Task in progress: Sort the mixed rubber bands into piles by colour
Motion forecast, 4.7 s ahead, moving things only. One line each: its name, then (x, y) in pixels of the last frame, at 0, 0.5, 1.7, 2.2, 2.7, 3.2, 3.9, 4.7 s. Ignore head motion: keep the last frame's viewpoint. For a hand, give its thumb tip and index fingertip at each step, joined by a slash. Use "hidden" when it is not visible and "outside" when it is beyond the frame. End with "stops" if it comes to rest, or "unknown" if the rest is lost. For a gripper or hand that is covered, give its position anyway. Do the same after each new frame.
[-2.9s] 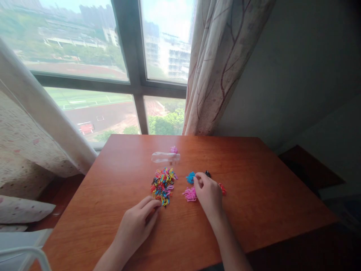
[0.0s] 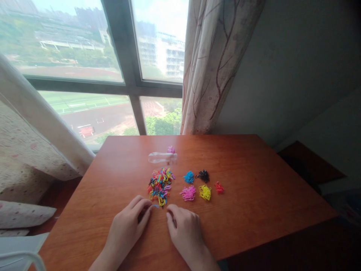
blue rubber band: (156, 206) (183, 177) hidden hidden hidden hidden hidden hidden
yellow rubber band: (162, 202) hidden (160, 201) (190, 200) (209, 201) (209, 198) hidden hidden
yellow rubber band: hidden hidden hidden (159, 201) (159, 201) (159, 201) (162, 202) (196, 196)
blue rubber band: hidden hidden hidden hidden hidden hidden (164, 202) (177, 203)
left hand: (151, 207)/(152, 210) (182, 176)/(183, 179) (156, 205)/(159, 205) stops
right hand: (172, 215)/(168, 215) (173, 216)/(166, 215) (168, 206)/(165, 207) (192, 203)/(189, 202) (211, 205)/(210, 204) (211, 201)/(210, 200) (169, 205)/(167, 206) (195, 198)/(192, 199)

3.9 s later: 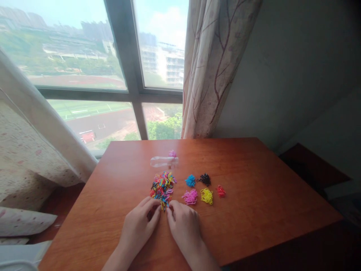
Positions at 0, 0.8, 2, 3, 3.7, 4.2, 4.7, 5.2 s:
yellow rubber band: (164, 205) (198, 199) hidden hidden hidden hidden hidden hidden
blue rubber band: (167, 206) (179, 207) (193, 180) hidden hidden hidden hidden hidden
red rubber band: hidden hidden hidden hidden hidden (169, 212) (169, 212) (191, 201)
left hand: (159, 208)/(162, 209) (159, 209)/(162, 209) (159, 209)/(162, 210) (148, 203)/(151, 196) (156, 208)/(160, 203) stops
right hand: (172, 209)/(169, 210) (197, 202)/(194, 203) (194, 182)/(192, 185) (175, 192)/(174, 187) (168, 207)/(164, 200) (176, 217)/(171, 216) (174, 214)/(169, 217) (194, 203)/(190, 206)

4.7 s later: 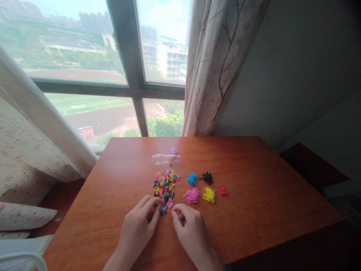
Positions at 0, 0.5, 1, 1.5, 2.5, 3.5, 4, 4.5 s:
red rubber band: (170, 210) (193, 200) (226, 192) hidden hidden hidden hidden hidden
black rubber band: hidden hidden hidden hidden (158, 211) (186, 189) (208, 173) hidden
left hand: (159, 207)/(162, 203) (159, 208)/(162, 204) (159, 207)/(163, 204) (157, 208)/(159, 208) (156, 215)/(158, 217) (180, 191)/(182, 194) (204, 174)/(204, 176) (169, 191)/(170, 192)
right hand: (176, 213)/(171, 216) (196, 201)/(192, 205) (229, 193)/(228, 193) (188, 213)/(182, 214) (181, 217)/(177, 220) stops

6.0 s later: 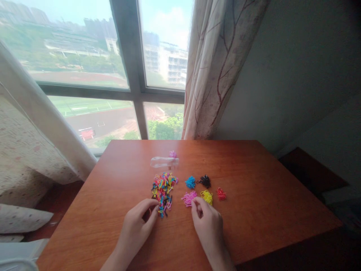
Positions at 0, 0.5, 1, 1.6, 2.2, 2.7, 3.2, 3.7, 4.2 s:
blue rubber band: hidden hidden (163, 215) (164, 214) (168, 211) (169, 216) (170, 219) (195, 187) (194, 180)
blue rubber band: hidden hidden hidden hidden (165, 210) (169, 201) (191, 176) hidden hidden
left hand: (158, 208)/(160, 209) (156, 206)/(158, 208) (154, 208)/(156, 208) (155, 209)/(157, 208) (162, 214)/(164, 207) (165, 205)/(168, 204) (188, 178)/(190, 180) (168, 200)/(170, 199) (152, 220)/(156, 218)
right hand: (195, 202)/(192, 205) (194, 205)/(190, 206) (170, 221)/(166, 222) (170, 215)/(166, 219) (174, 211)/(170, 213) (176, 218)/(171, 220) (179, 223)/(173, 224) (197, 189)/(194, 190) (196, 182)/(194, 181)

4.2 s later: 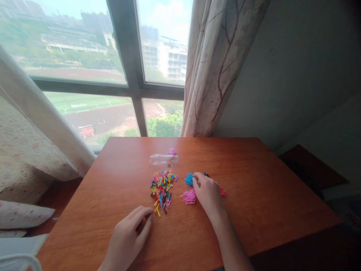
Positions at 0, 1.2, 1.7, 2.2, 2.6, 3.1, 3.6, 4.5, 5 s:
black rubber band: hidden (169, 195) (168, 207) (174, 208) (197, 195) (206, 175) hidden hidden hidden
black rubber band: hidden hidden (165, 208) (172, 208) (170, 211) (171, 213) (172, 212) (208, 177) hidden
left hand: (151, 217)/(155, 216) (151, 215)/(155, 214) (164, 211)/(168, 208) (170, 212)/(174, 210) (166, 213)/(170, 213) (166, 215)/(171, 214) (165, 215)/(172, 213) (205, 178)/(207, 178) (200, 170)/(201, 168)
right hand: (195, 179)/(193, 179) (172, 199)/(169, 201) (172, 208)/(168, 209) (179, 210)/(175, 212) (198, 197)/(195, 200) (209, 177)/(208, 178) (207, 188)/(204, 189) (188, 218)/(184, 224) (188, 219)/(182, 222)

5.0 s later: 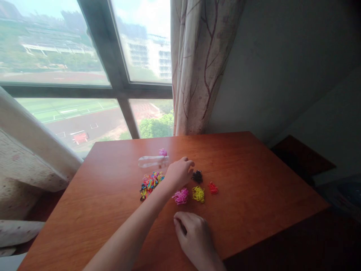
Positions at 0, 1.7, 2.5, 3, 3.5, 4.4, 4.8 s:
left hand: (191, 169)/(193, 167) (177, 177)/(176, 170) (175, 172)/(176, 176) (138, 195)/(141, 192) (143, 206)/(148, 201) (141, 209)/(144, 209) (144, 218)/(145, 218)
right hand: (180, 221)/(174, 224) (180, 220)/(175, 225) (180, 221)/(174, 224) (170, 218)/(166, 216) (163, 201)/(161, 197) (166, 207)/(164, 208) (157, 225)/(154, 225)

